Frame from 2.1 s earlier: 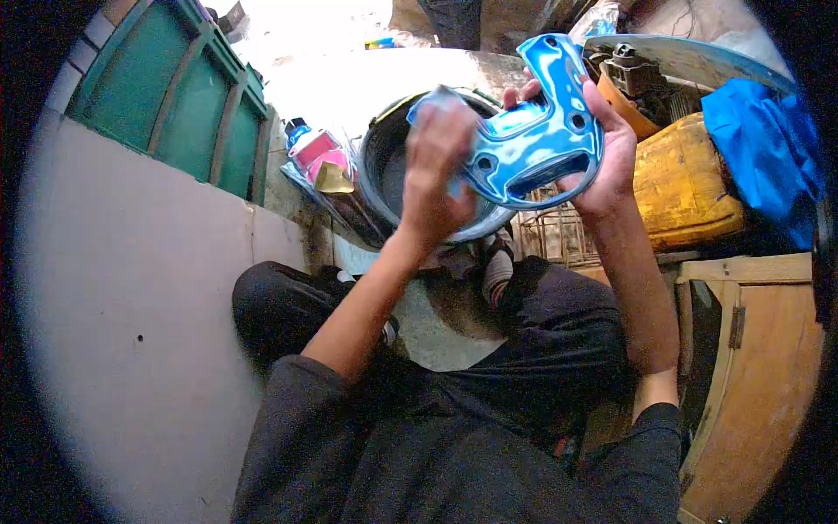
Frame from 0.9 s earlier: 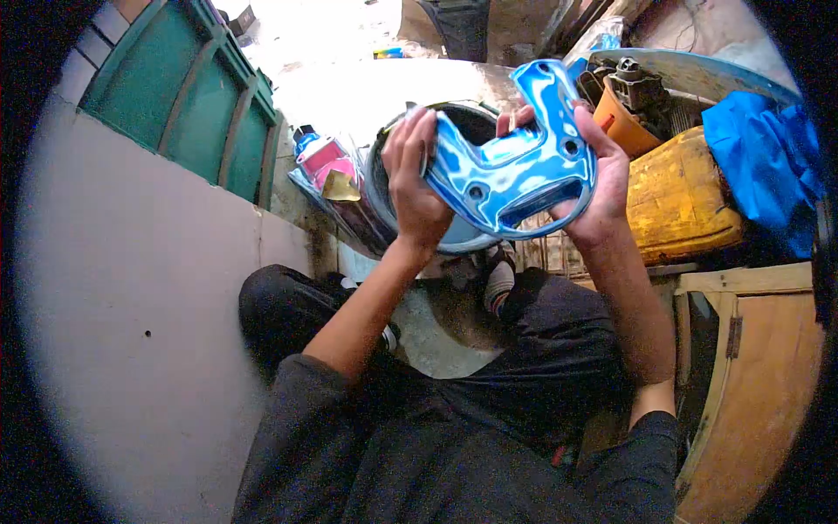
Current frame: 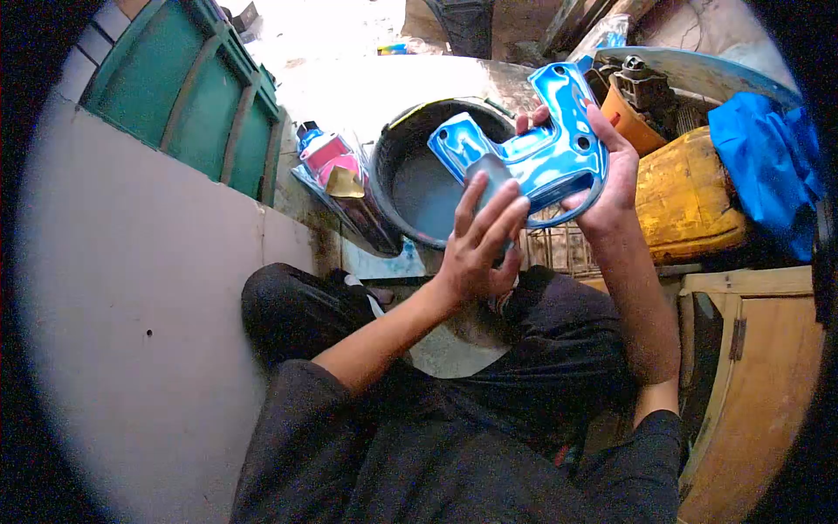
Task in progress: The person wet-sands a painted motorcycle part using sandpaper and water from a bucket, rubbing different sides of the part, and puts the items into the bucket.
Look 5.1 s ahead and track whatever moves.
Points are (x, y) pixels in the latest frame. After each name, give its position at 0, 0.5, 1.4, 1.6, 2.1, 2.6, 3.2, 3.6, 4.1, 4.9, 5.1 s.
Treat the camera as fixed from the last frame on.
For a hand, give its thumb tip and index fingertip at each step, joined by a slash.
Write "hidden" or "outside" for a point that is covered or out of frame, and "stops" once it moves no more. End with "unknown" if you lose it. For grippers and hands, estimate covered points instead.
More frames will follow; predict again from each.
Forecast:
blue and white U-shaped motorcycle part: (543, 162) (541, 159) (536, 167) (538, 164) (530, 173) (541, 164) (528, 172) (537, 168) (537, 168) (540, 162) (553, 156)
grey piece of sandpaper: (490, 173) (446, 120) (467, 166) (439, 124) (432, 154) (494, 171) (444, 165) (477, 171) (474, 137) (438, 120) (491, 163)
left hand: (510, 221)/(508, 179) (487, 182)/(485, 144) (500, 218)/(487, 169) (493, 187)/(481, 137) (488, 201)/(459, 148) (501, 223)/(493, 165) (486, 214)/(463, 156) (498, 228)/(490, 168) (493, 211)/(496, 157) (480, 183)/(478, 128) (501, 227)/(512, 173)

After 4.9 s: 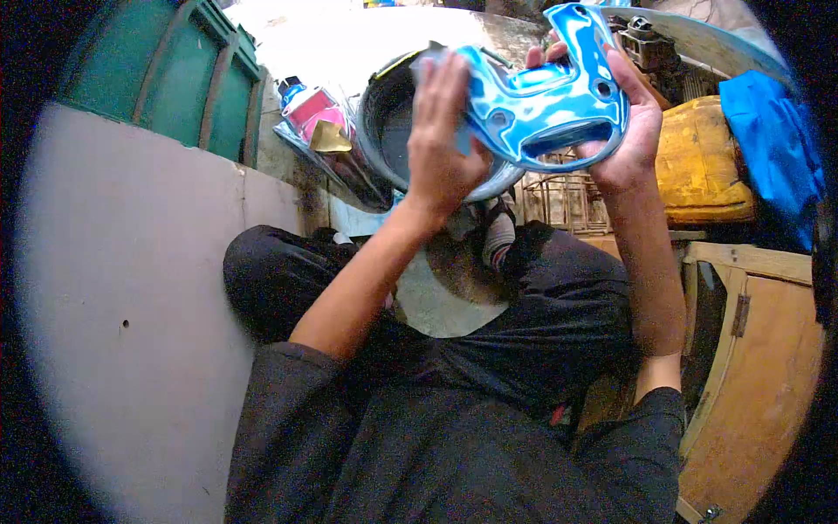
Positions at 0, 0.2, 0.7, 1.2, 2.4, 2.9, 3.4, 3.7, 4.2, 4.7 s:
blue and white U-shaped motorcycle part: (549, 109) (563, 103) (559, 102) (550, 112) (541, 124) (534, 117) (538, 122) (539, 123) (527, 132) (539, 124)
grey piece of sandpaper: (433, 60) (494, 108) (527, 114) (454, 51) (450, 82) (429, 59) (423, 80) (424, 74) (391, 40) (435, 71)
left hand: (480, 130)/(480, 69) (504, 178)/(518, 118) (513, 181)/(546, 129) (468, 136)/(481, 58) (497, 161)/(474, 74) (473, 136)/(458, 57) (468, 148)/(446, 66) (476, 146)/(450, 67) (430, 101)/(423, 43) (476, 140)/(468, 70)
right hand: (621, 56)/(564, 40) (626, 56)/(571, 39) (627, 55)/(572, 40) (615, 53)/(557, 34) (582, 54)/(539, 51) (574, 50)/(533, 43) (569, 54)/(525, 49) (582, 53)/(536, 45) (574, 49)/(520, 40) (588, 42)/(538, 40)

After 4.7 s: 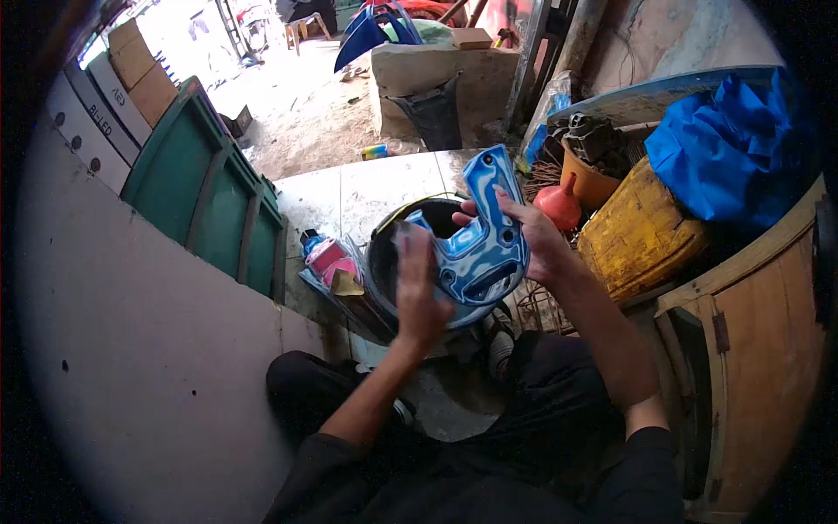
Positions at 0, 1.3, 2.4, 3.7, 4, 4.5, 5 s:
blue and white U-shaped motorcycle part: (481, 258) (483, 246) (486, 250) (488, 255) (499, 241) (490, 254) (490, 251)
grey piece of sandpaper: (407, 234) (460, 252) (444, 256) (408, 217) (460, 244) (417, 222) (397, 221)
left hand: (445, 279)/(427, 232) (467, 289)/(468, 260) (460, 286)/(454, 256) (453, 270)/(446, 231) (471, 294)/(475, 255) (442, 277)/(437, 229) (442, 266)/(418, 223)
right hand: (500, 186)/(471, 195) (503, 187)/(477, 192) (500, 188)/(473, 193) (504, 188)/(481, 196) (511, 187)/(486, 194) (510, 187)/(484, 195) (516, 181)/(486, 189)

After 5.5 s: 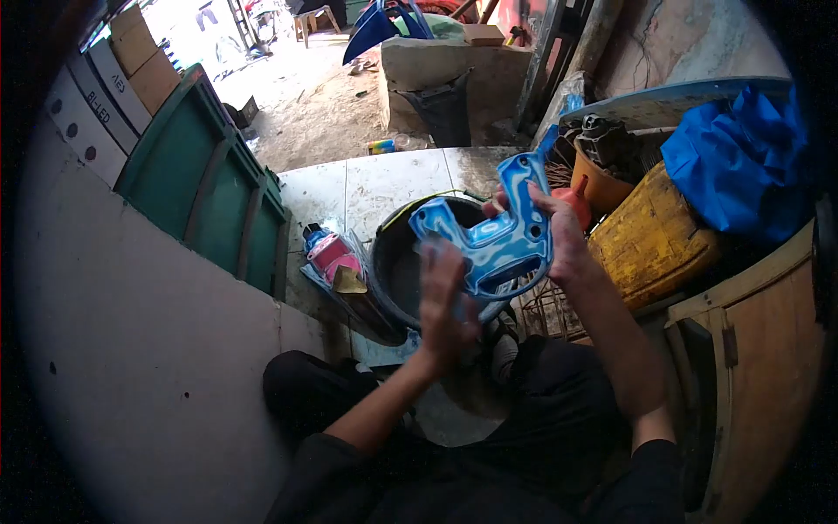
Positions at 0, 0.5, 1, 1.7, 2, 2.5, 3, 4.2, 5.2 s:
blue and white U-shaped motorcycle part: (501, 249) (508, 242) (498, 257) (500, 256) (495, 258) (494, 259) (489, 266) (488, 257) (493, 255)
grey piece of sandpaper: (432, 248) (470, 257) (412, 210) (455, 251) (471, 275) (432, 223) (396, 215) (398, 206) (451, 264)
left hand: (469, 287)/(456, 248) (481, 299)/(488, 268) (461, 261)/(437, 216) (479, 296)/(474, 270) (481, 300)/(477, 273) (466, 284)/(465, 251) (460, 264)/(444, 229) (463, 259)/(436, 215) (475, 304)/(470, 265)
right hand: (531, 183)/(500, 188) (537, 179)/(508, 185) (527, 183)/(500, 188) (515, 193)/(488, 200) (517, 193)/(493, 197) (520, 189)/(492, 191) (515, 192)/(488, 197) (529, 180)/(491, 183) (530, 184)/(494, 188)

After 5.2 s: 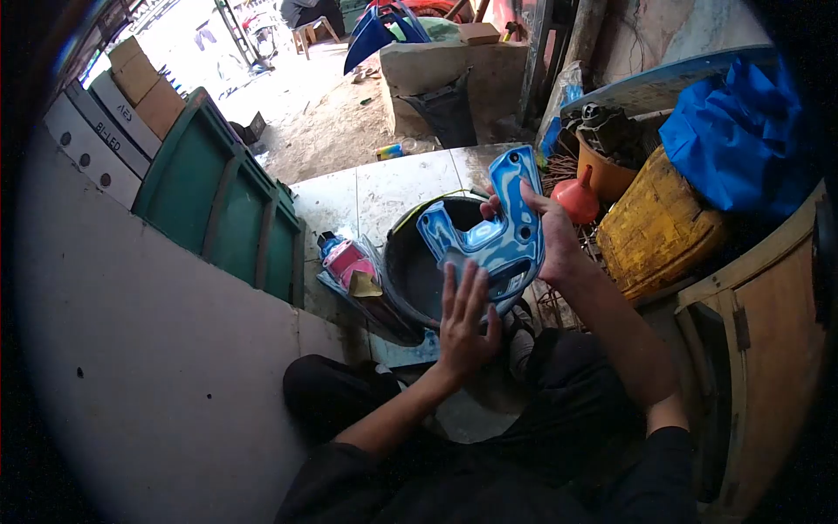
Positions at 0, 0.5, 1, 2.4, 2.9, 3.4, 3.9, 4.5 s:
grey piece of sandpaper: (456, 262) (447, 230) (400, 213) (475, 268) (449, 245) (410, 231) (442, 253) (420, 229)
left hand: (481, 299)/(473, 261) (479, 284)/(473, 249) (465, 260)/(427, 221) (491, 299)/(479, 263) (481, 292)/(460, 253) (469, 283)/(448, 243) (466, 306)/(450, 252) (450, 288)/(448, 228)

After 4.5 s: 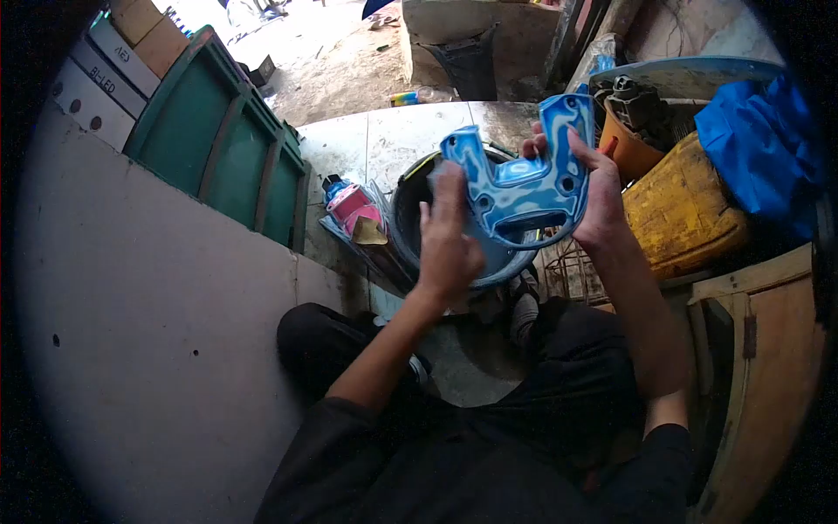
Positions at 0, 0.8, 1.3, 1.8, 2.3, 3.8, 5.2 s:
blue and white U-shaped motorcycle part: (526, 199) (522, 210) (517, 214) (523, 210) (526, 200) (538, 196) (551, 173)
grey piece of sandpaper: (440, 174) (455, 162) (427, 163) (483, 213) (507, 206) (498, 202) (522, 267)
left hand: (467, 242)/(471, 176) (489, 228)/(489, 186) (479, 217)/(458, 172) (500, 260)/(494, 215) (497, 268)/(512, 214) (493, 262)/(499, 197) (522, 284)/(534, 269)
right hand: (569, 130)/(538, 128) (561, 133)/(527, 134) (555, 137)/(522, 141) (552, 138)/(521, 144) (556, 136)/(526, 135) (571, 125)/(538, 124) (584, 123)/(568, 128)

